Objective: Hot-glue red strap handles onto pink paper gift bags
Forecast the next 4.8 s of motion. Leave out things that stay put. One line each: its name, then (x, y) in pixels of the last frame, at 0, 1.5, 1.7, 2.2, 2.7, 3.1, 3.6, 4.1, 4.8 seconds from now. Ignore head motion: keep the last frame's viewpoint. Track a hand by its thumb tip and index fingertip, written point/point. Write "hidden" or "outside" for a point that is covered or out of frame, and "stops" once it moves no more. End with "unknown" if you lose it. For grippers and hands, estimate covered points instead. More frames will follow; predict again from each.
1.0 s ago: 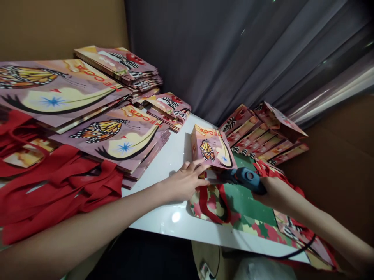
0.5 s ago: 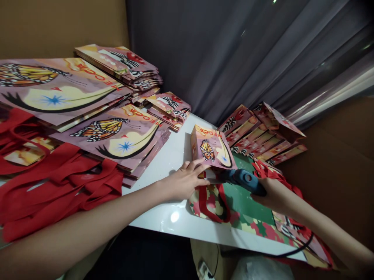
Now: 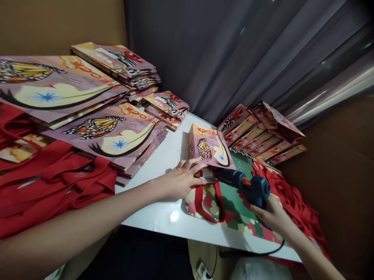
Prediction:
blue hot glue gun: (248, 187) (257, 187) (248, 185) (235, 176) (249, 182) (245, 184) (239, 179) (252, 186) (243, 180)
right hand: (245, 202)/(254, 206) (254, 204)/(255, 199) (250, 202)/(256, 203) (251, 191)/(247, 189) (252, 199)/(262, 203) (243, 201)/(244, 197) (241, 200)/(245, 195) (246, 205)/(252, 205) (242, 201)/(249, 197)

